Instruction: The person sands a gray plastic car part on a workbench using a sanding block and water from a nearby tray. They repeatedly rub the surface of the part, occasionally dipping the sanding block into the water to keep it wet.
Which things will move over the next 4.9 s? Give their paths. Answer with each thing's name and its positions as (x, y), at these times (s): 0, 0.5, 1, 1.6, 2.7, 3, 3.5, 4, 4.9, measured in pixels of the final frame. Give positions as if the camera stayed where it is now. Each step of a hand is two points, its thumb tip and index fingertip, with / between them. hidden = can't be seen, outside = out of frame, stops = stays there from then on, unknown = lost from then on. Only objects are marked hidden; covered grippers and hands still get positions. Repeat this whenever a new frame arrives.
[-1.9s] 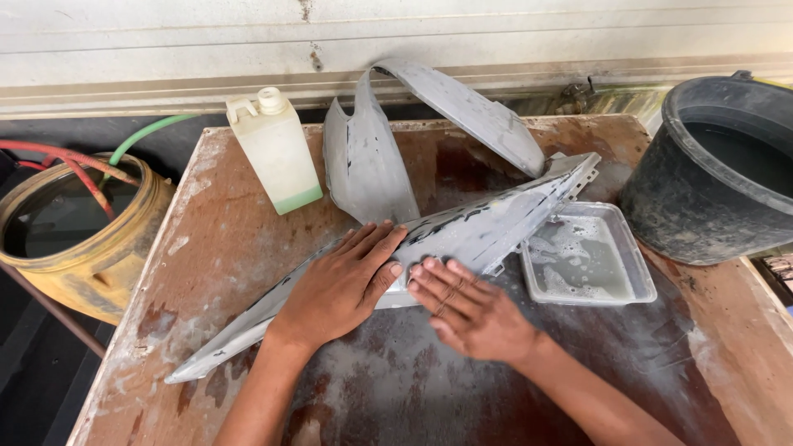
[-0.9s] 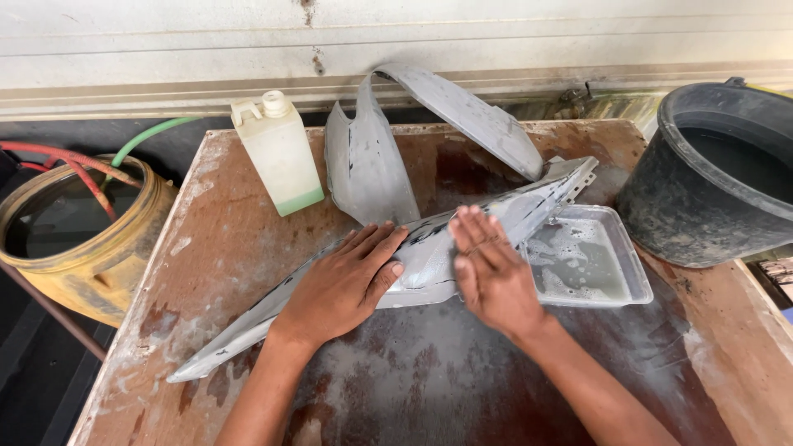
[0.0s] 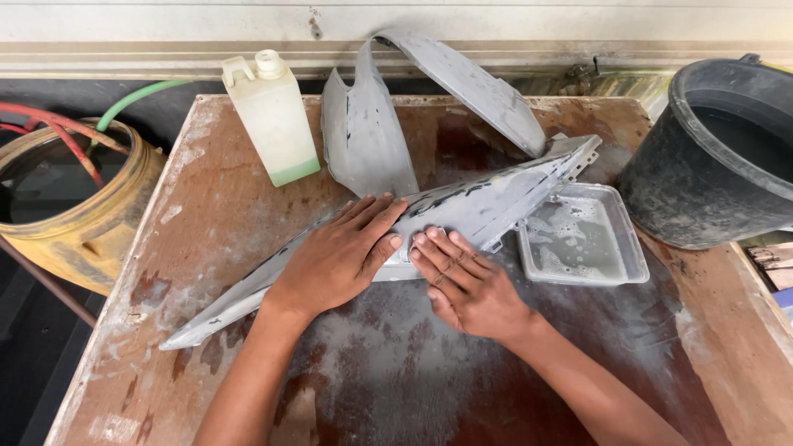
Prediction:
right hand: (431, 275)/(417, 244) (454, 244)/(442, 215) (450, 249)/(439, 216) (456, 245)/(443, 213) (451, 244)/(438, 213) (435, 263)/(419, 231) (438, 258)/(425, 220) (427, 275)/(414, 242) (432, 271)/(415, 242)

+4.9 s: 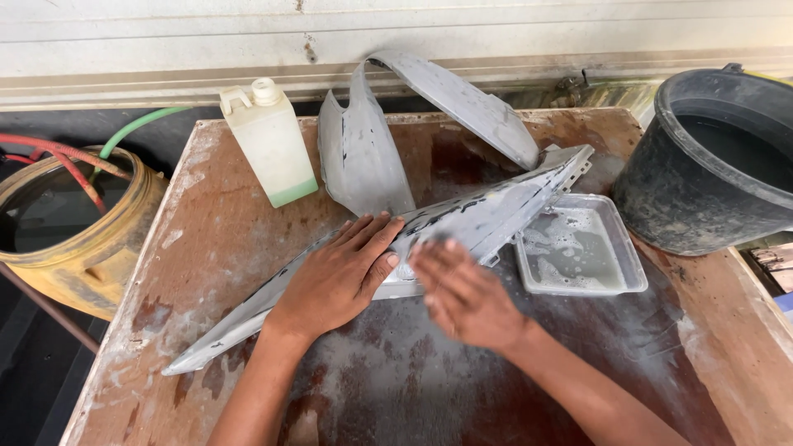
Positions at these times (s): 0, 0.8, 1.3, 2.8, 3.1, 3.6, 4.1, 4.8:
left hand: (392, 258)/(399, 220) (393, 256)/(400, 219) (392, 256)/(400, 219) (394, 254)/(401, 216) (393, 254)/(400, 217) (392, 256)/(400, 219) (392, 259)/(400, 222) (406, 281)/(401, 219)
right hand: (430, 285)/(413, 256) (438, 280)/(424, 250) (435, 272)/(419, 242) (428, 289)/(411, 258) (425, 291)/(407, 261) (448, 260)/(432, 229) (434, 271)/(419, 240) (448, 248)/(437, 218)

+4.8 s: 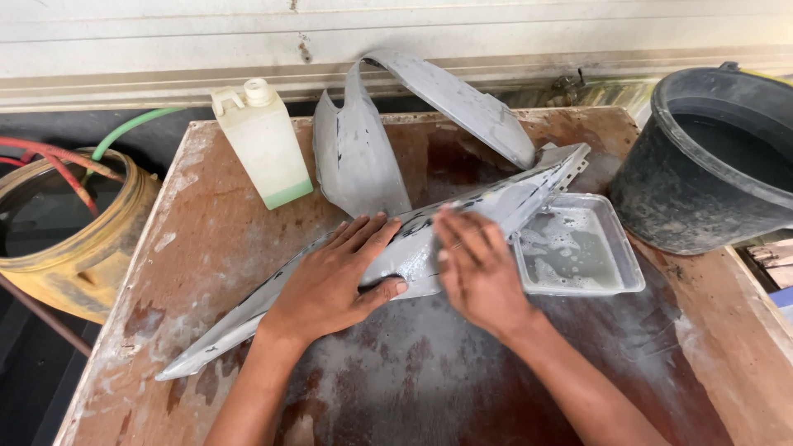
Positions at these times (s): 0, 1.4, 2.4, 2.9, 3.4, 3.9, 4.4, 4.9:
small sanding block: hidden hidden (467, 209) (439, 233) (413, 257) (414, 254) stops
left hand: (403, 282)/(397, 220) (380, 304)/(400, 224) (391, 307)/(388, 224) (386, 304)/(393, 216) stops
right hand: (444, 249)/(434, 219) (555, 252)/(546, 248) (451, 255)/(449, 214) (442, 271)/(446, 223) (407, 311)/(402, 256) (419, 298)/(414, 250) (434, 268)/(438, 220) (410, 297)/(406, 253)

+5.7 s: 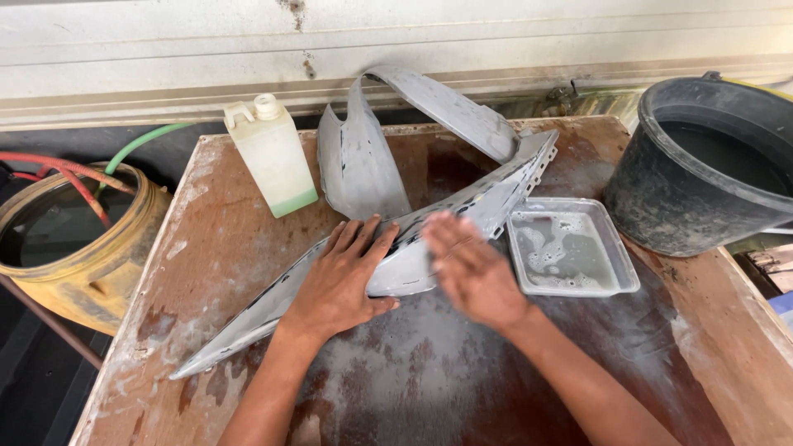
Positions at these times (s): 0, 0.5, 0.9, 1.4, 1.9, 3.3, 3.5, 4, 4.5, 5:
small sanding block: (445, 223) (464, 203) (465, 204) hidden hidden (535, 239) (546, 241) (472, 248) (458, 252) (443, 255)
left hand: (391, 300)/(395, 224) (400, 298)/(394, 223) (399, 297)/(395, 224) (396, 300)/(395, 224) (396, 301)/(393, 225) (431, 287)/(430, 213) (409, 292)/(422, 223) (399, 307)/(403, 244) (419, 303)/(397, 242) (422, 302)/(402, 240)
right hand: (436, 259)/(422, 227) (456, 233)/(447, 201) (457, 236)/(449, 205) (426, 263)/(410, 234) (440, 258)/(416, 235) (534, 248)/(532, 240) (543, 247)/(541, 237) (488, 264)/(467, 248) (444, 299)/(438, 251) (433, 316)/(433, 257)

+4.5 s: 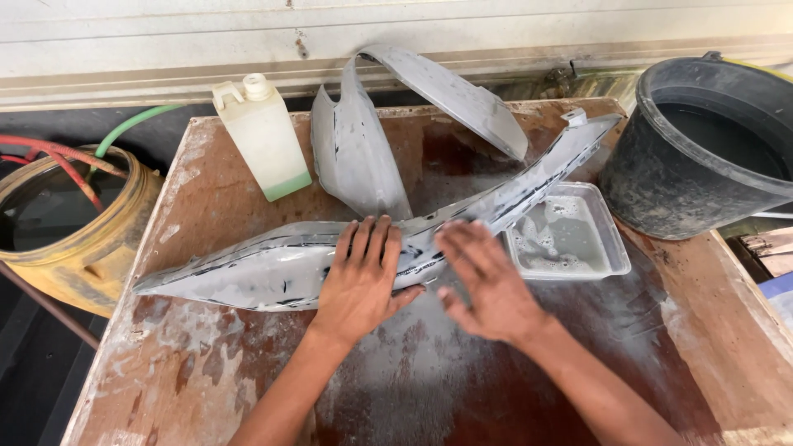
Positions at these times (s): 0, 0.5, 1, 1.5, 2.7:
right hand: (441, 283)/(435, 235) (429, 300)/(430, 241) (447, 279)/(446, 228) (445, 271)/(453, 219) (437, 289)/(439, 234)

